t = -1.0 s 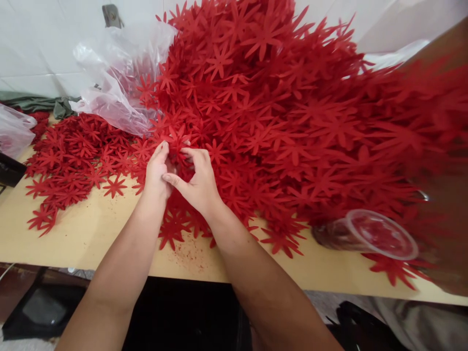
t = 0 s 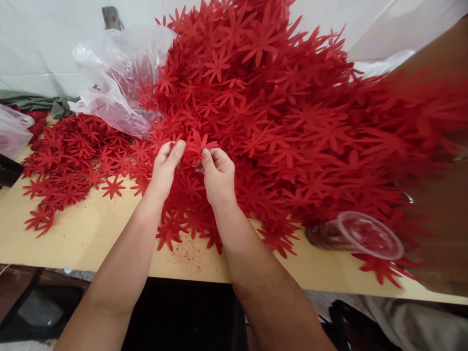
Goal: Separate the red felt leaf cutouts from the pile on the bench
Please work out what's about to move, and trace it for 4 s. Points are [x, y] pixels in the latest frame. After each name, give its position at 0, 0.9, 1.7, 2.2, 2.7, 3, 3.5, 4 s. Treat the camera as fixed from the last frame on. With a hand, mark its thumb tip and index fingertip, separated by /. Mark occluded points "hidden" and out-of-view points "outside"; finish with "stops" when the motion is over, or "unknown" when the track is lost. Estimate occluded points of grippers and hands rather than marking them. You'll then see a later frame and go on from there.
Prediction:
stack of red felt leaf cutouts: [192, 148] [188, 149] [196, 152] [195, 151] [195, 153] [193, 152] [183, 154] [190, 154]
left hand: [182, 142]/[184, 147] [190, 146]/[189, 141] [192, 146]/[195, 150] [199, 153]/[191, 155] [200, 153]/[191, 158] [197, 151]/[191, 157] [189, 154]/[189, 150] [199, 156]/[194, 156]
right hand: [203, 148]/[202, 161] [195, 153]/[198, 162] [192, 156]/[196, 149] [210, 146]/[201, 149] [207, 146]/[206, 157] [216, 144]/[206, 147] [214, 143]/[215, 155] [209, 145]/[205, 153]

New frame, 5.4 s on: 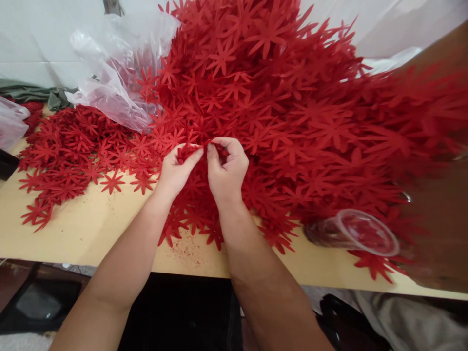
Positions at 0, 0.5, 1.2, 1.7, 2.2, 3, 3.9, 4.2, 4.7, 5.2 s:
stack of red felt leaf cutouts: [192, 151] [172, 147] [192, 153] [189, 153] [189, 153] [178, 149] [189, 153] [169, 147] [168, 145] [186, 148]
red felt leaf cutout: [207, 146] [235, 139] hidden hidden hidden hidden hidden hidden hidden hidden
red felt leaf cutout: hidden hidden [208, 145] [203, 150] [204, 150] [238, 138] hidden hidden hidden hidden
red felt leaf cutout: hidden hidden hidden hidden hidden hidden [204, 149] [206, 150] [249, 110] hidden
left hand: [203, 149]/[199, 149] [185, 142]/[182, 144] [213, 153]/[209, 152] [203, 154]/[201, 149] [201, 154]/[197, 153] [194, 149]/[189, 152] [204, 151]/[202, 149] [183, 144]/[181, 146] [180, 138]/[179, 138] [196, 153]/[197, 140]
right hand: [210, 143]/[209, 145] [246, 135]/[241, 136] [223, 140]/[220, 141] [209, 146]/[205, 145] [210, 144]/[211, 146] [240, 137]/[238, 131] [207, 145]/[210, 156] [209, 144]/[209, 152] [218, 144]/[236, 121] [212, 143]/[214, 144]

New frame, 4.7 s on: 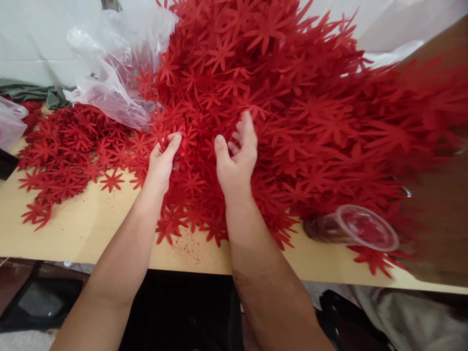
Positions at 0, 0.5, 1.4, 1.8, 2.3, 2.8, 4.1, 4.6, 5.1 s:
stack of red felt leaf cutouts: [167, 142] [185, 146] [190, 151] [178, 148] [182, 150] [174, 148] [175, 154] [176, 155] [194, 143]
red felt leaf cutout: hidden [207, 141] [219, 137] hidden hidden hidden hidden hidden hidden
left hand: [179, 136]/[178, 135] [195, 150]/[196, 137] [210, 150]/[204, 149] [196, 143]/[191, 153] [198, 146]/[189, 156] [186, 135]/[187, 141] [177, 142]/[177, 145] [171, 129]/[191, 137] [168, 126]/[193, 133]
right hand: [218, 141]/[235, 117] [212, 140]/[213, 142] [215, 139]/[220, 140] [242, 134]/[228, 130] [199, 147]/[196, 147] [229, 136]/[229, 138] [199, 152]/[195, 151] [200, 148]/[200, 137] [196, 147]/[193, 151]

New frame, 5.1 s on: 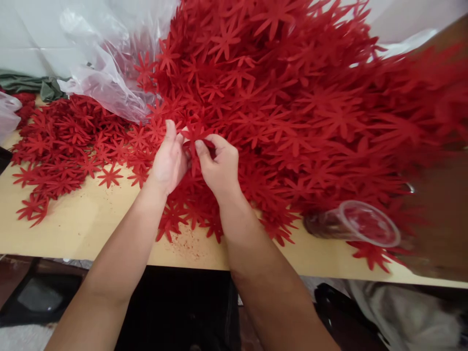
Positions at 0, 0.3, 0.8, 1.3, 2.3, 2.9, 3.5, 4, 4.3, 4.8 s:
stack of red felt leaf cutouts: [194, 137] [206, 131] [206, 132] [225, 125] [210, 138] [222, 129] [225, 124] [225, 125] [226, 125] [205, 134]
left hand: [167, 118]/[193, 126] [188, 130]/[187, 123] [169, 130]/[171, 134] [191, 134]/[183, 123] [208, 145]/[207, 136] [180, 141]/[178, 128] [194, 135]/[190, 143] [192, 131]/[188, 139] [204, 139]/[196, 132] [189, 128]/[194, 130]
right hand: [197, 140]/[193, 145] [213, 130]/[208, 147] [208, 138]/[206, 138] [219, 134]/[220, 124] [210, 134]/[212, 141] [214, 133]/[216, 136] [220, 129]/[220, 133] [228, 126]/[221, 137] [234, 124]/[223, 145] [206, 137]/[204, 147]

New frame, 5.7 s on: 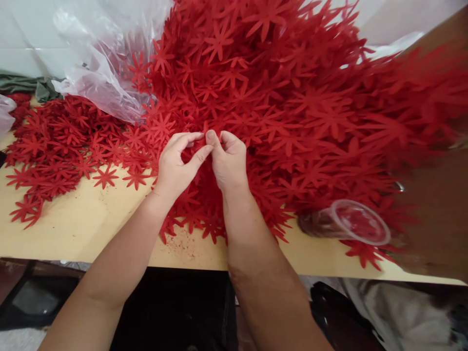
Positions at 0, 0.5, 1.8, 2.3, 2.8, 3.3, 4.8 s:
stack of red felt leaf cutouts: [205, 139] [207, 141] [201, 140] [196, 144] [199, 142] [204, 143] [239, 131]
red felt leaf cutout: hidden hidden hidden hidden [193, 143] [177, 140] hidden
left hand: [211, 147]/[204, 140] [168, 138]/[161, 124] [182, 137]/[182, 126] [173, 131]/[176, 138] [204, 145]/[204, 140] [165, 126]/[173, 140] [200, 135]/[190, 155]
right hand: [209, 130]/[215, 151] [211, 130]/[210, 143] [202, 140]/[209, 135] [198, 143]/[204, 133] [204, 138]/[207, 134] [212, 134]/[213, 131] [230, 125]/[227, 132]

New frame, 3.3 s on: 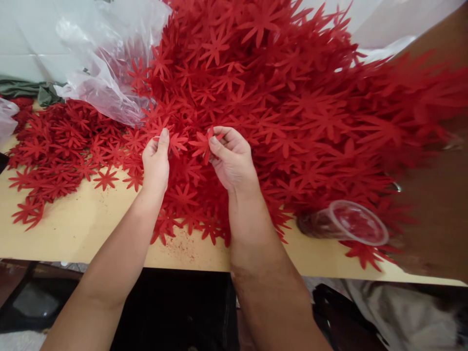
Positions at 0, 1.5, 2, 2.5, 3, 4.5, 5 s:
stack of red felt leaf cutouts: [203, 145] [236, 134] [210, 138] [203, 147] hidden hidden hidden
left hand: [164, 129]/[172, 142] [198, 138]/[188, 157] [206, 152]/[205, 143] [205, 153]/[204, 148] [183, 146]/[183, 149] [74, 134]/[80, 122] [129, 131]/[140, 165]
right hand: [210, 136]/[211, 134] [227, 128]/[225, 134] [205, 138]/[207, 131] [200, 144]/[203, 133] unknown

